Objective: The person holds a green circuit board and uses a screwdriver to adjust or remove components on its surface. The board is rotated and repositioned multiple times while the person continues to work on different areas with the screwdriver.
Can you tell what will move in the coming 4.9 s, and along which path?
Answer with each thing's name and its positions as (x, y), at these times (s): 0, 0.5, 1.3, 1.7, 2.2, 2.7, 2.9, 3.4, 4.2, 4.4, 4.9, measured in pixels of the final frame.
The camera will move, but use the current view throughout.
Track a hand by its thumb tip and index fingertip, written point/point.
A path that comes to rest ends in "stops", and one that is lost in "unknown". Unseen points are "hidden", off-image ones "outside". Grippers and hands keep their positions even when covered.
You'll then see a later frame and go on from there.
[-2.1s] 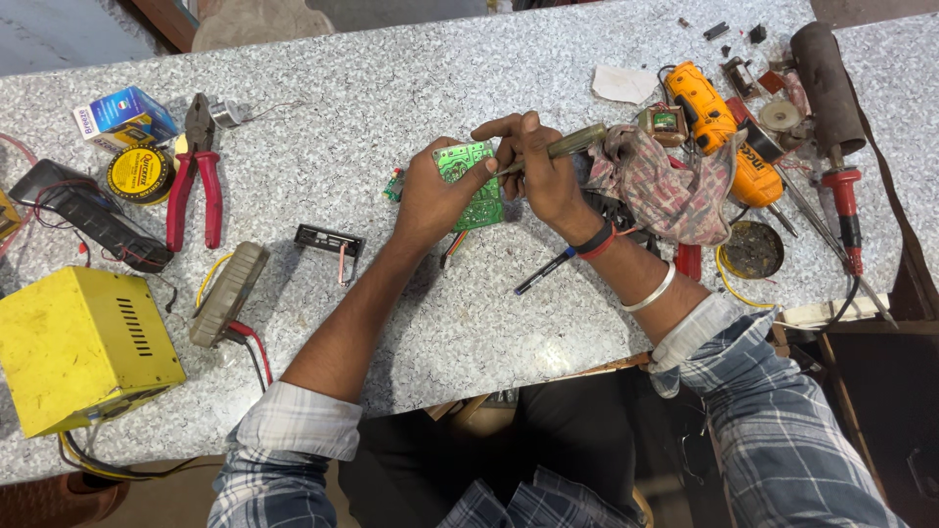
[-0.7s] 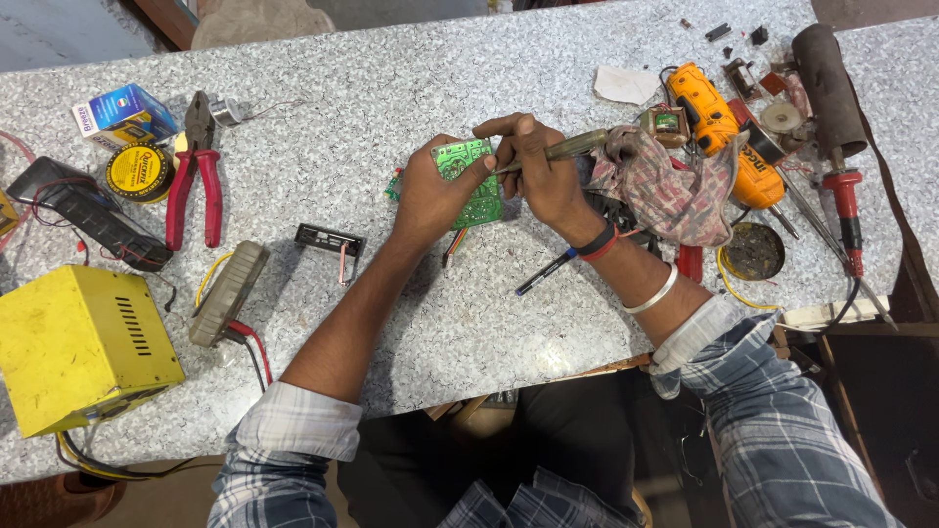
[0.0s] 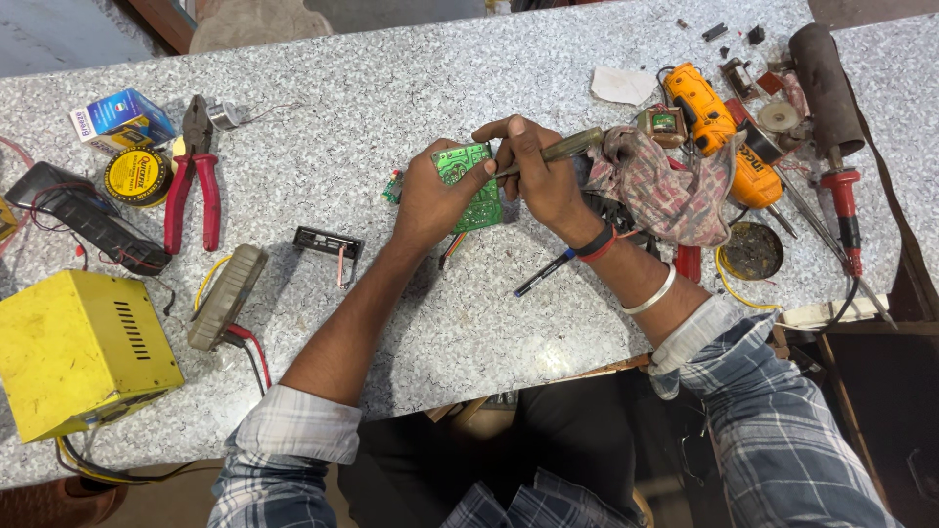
tester screwdriver with translucent handle: (549, 153) (548, 152) (547, 152) (546, 153) (527, 156) (541, 154) (542, 155) (555, 148) stops
left hand: (493, 166)/(474, 163) (493, 166)/(476, 161) (493, 166)/(476, 161) (490, 168)/(475, 165) (472, 169)/(455, 161) (474, 161)/(445, 132) (473, 156)/(454, 138) (490, 168)/(462, 132) (498, 166)/(460, 146) stops
right hand: (521, 121)/(480, 142) (522, 120)/(480, 143) (522, 119)/(479, 143) (521, 121)/(479, 144) (501, 126)/(460, 144) (511, 126)/(467, 146) (516, 129)/(471, 145) (537, 121)/(483, 138) (536, 114)/(486, 140) stops

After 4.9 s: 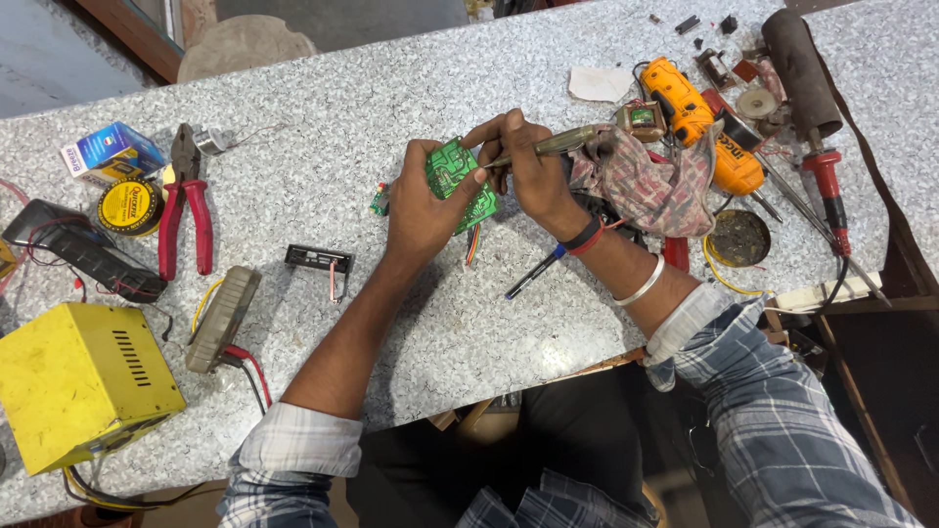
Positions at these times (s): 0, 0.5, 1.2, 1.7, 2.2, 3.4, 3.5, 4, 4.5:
green circuit board: (461, 185) (461, 185) (462, 193) (445, 201) (444, 203) (448, 205) stops
tester screwdriver with translucent handle: (540, 148) (541, 147) (537, 145) (498, 175) (499, 176) (499, 177) (499, 176) (499, 177) (528, 150)
left hand: (484, 173)/(444, 154) (485, 174)/(445, 156) (478, 181)/(453, 173) (453, 169)/(454, 165) (458, 167)/(454, 171) (459, 172)/(453, 172) stops
right hand: (517, 115)/(469, 148) (517, 116)/(470, 149) (509, 118)/(466, 155) (458, 167)/(459, 181) (458, 169)/(455, 177) (457, 170)/(457, 180) (457, 169)/(457, 181) (458, 168)/(460, 182) (498, 121)/(463, 168)

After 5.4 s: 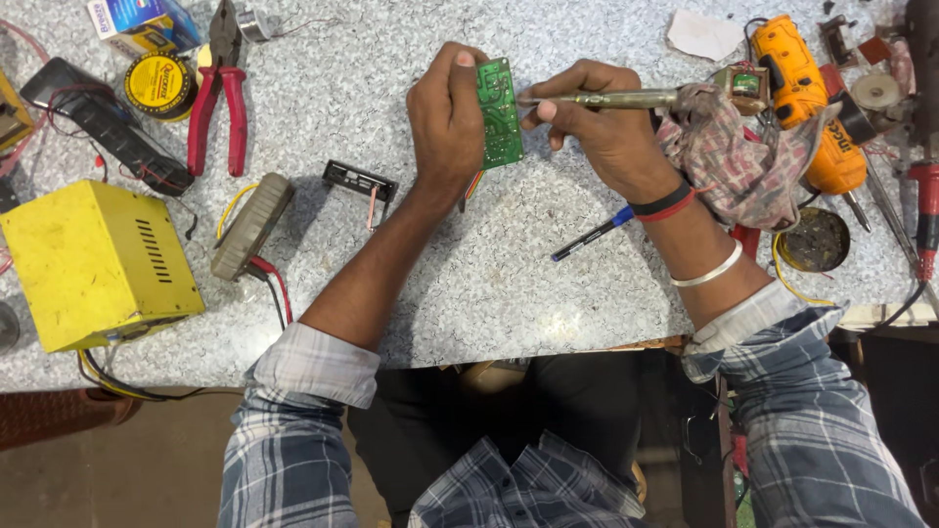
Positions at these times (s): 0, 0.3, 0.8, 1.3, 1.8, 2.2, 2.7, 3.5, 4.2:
right hand: (544, 105)/(540, 96) (537, 104)/(534, 93) (532, 109)/(530, 101) (535, 108)/(533, 102) (535, 113)/(533, 106) (535, 113)/(534, 105) (537, 113)/(535, 105) (533, 118)/(532, 107) (525, 126)/(525, 112)

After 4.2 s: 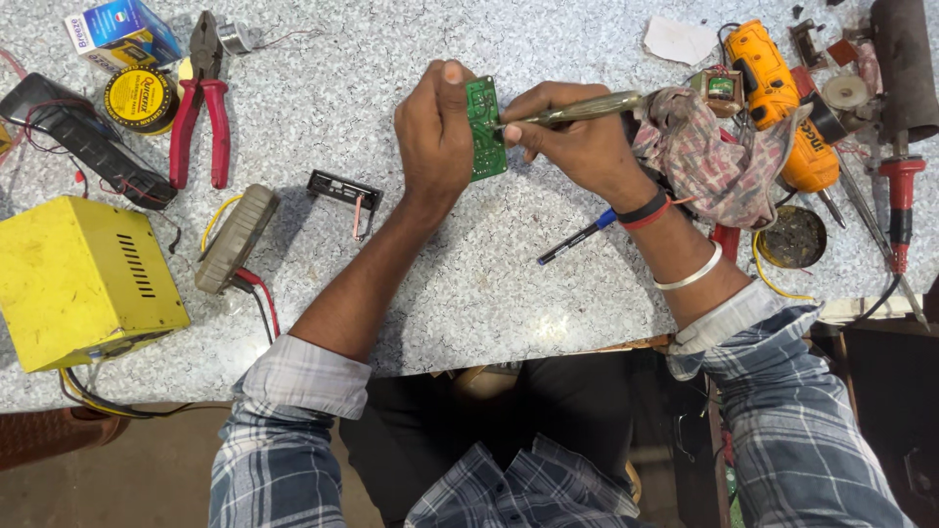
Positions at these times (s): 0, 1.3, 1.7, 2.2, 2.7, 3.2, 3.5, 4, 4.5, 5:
green circuit board: (480, 129) (485, 109) (483, 103) (482, 96) (471, 99) (471, 104) (471, 105) (471, 102) (471, 105) (471, 110)
left hand: (448, 72)/(473, 97) (487, 94)/(486, 57) (486, 104)/(479, 45) (508, 105)/(468, 36) (506, 104)/(474, 53) (511, 105)/(474, 60) (511, 107)/(474, 61) (511, 105)/(474, 58) (511, 105)/(474, 61) (501, 106)/(476, 70)
right hand: (508, 132)/(508, 118) (520, 110)/(522, 88) (520, 111)/(520, 89) (520, 103)/(519, 88) (511, 115)/(511, 102) stops

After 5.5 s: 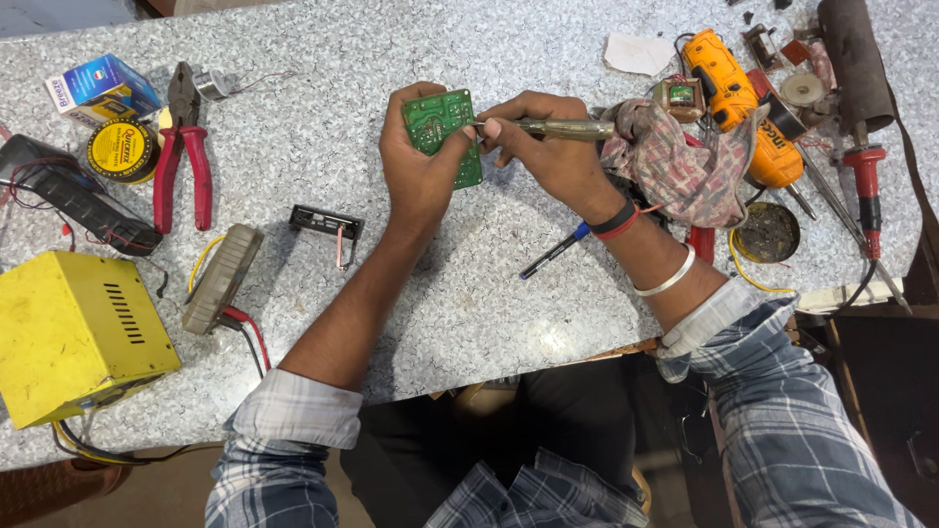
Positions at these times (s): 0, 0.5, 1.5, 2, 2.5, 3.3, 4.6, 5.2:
tester screwdriver with translucent handle: (543, 128) (540, 134) (535, 138) (537, 132) (544, 132) (543, 131) (527, 101) (502, 157)
left hand: (467, 127)/(443, 94) (444, 114)/(437, 106) (446, 114)/(439, 105) (453, 115)/(446, 109) (451, 118)/(445, 110) (460, 121)/(451, 111) (453, 112)/(435, 95) (461, 124)/(448, 107)
right hand: (491, 125)/(482, 120) (485, 135)/(478, 132) (480, 144)/(476, 138) (490, 135)/(485, 132) (493, 129)/(488, 130) (492, 125)/(487, 129) (552, 75)/(523, 70) (490, 134)/(490, 126)

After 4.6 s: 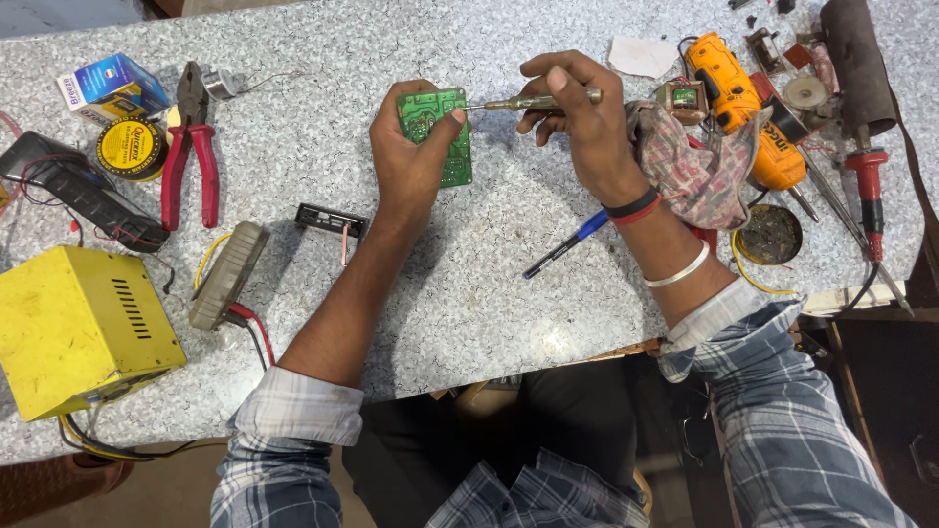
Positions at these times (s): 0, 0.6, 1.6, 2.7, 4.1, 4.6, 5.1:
green circuit board: (436, 138) (443, 146) (448, 156) (462, 164) (468, 159) stops
tester screwdriver with translucent handle: (531, 103) (505, 158) (516, 141) (520, 150) (530, 159) (529, 154) (526, 148)
left hand: (457, 113)/(440, 96) (465, 125)/(452, 108) (472, 137)/(457, 120) (501, 220)/(456, 90) (506, 214)/(476, 124) (508, 211)/(476, 124) (499, 201)/(469, 126)
right hand: (555, 77)/(527, 72) (493, 135)/(494, 127) (495, 139)/(487, 138) (501, 150)/(500, 153) (507, 156)/(522, 161) (505, 153)/(516, 153) (506, 150)/(506, 140)

